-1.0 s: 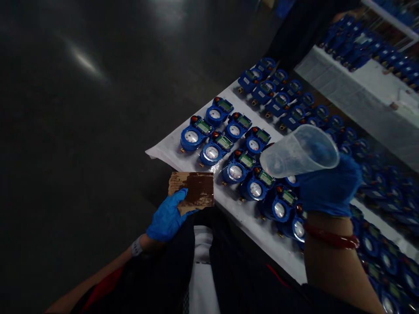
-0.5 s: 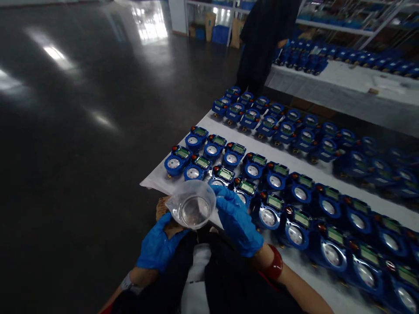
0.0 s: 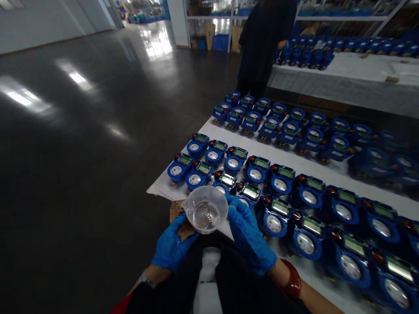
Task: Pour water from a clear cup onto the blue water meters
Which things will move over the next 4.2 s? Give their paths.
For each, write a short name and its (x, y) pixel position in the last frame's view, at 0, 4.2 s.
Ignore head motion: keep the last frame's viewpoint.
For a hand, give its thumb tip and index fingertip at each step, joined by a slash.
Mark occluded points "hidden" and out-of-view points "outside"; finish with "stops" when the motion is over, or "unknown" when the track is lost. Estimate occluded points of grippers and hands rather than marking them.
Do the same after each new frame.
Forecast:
clear plastic measuring cup: (206, 209) (175, 189)
small stained cardboard piece: (183, 218) (157, 188)
left hand: (197, 229)/(188, 215) (153, 189)/(157, 184)
right hand: (228, 208)/(222, 202) (191, 197)/(194, 184)

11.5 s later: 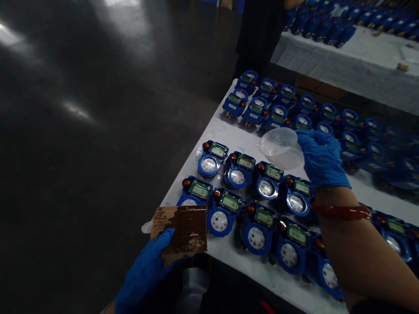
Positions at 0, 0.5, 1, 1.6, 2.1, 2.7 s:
clear plastic measuring cup: (283, 149) (260, 188) (212, 269) outside outside outside
small stained cardboard piece: hidden hidden (174, 243) (181, 279) outside outside

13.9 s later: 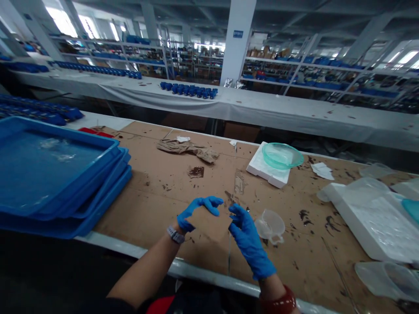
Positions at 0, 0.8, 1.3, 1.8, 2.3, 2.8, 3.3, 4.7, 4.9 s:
clear plastic measuring cup: (270, 226) (270, 226) (270, 226) (270, 226) (270, 225) (270, 226) (262, 230) (241, 222) (240, 222)
plain brown cardboard sheet: (211, 223) (206, 243) (214, 239) (214, 239) (214, 239) (214, 239) (214, 239) hidden hidden
translucent green plastic basin: (282, 156) (282, 156) (286, 155) (289, 154) (327, 168) (330, 187) (310, 196) (274, 195) (280, 194)
left hand: (213, 212)/(215, 211) (218, 231)/(213, 230) unknown
right hand: (232, 221)/(232, 209) (314, 184)/(307, 186) unknown

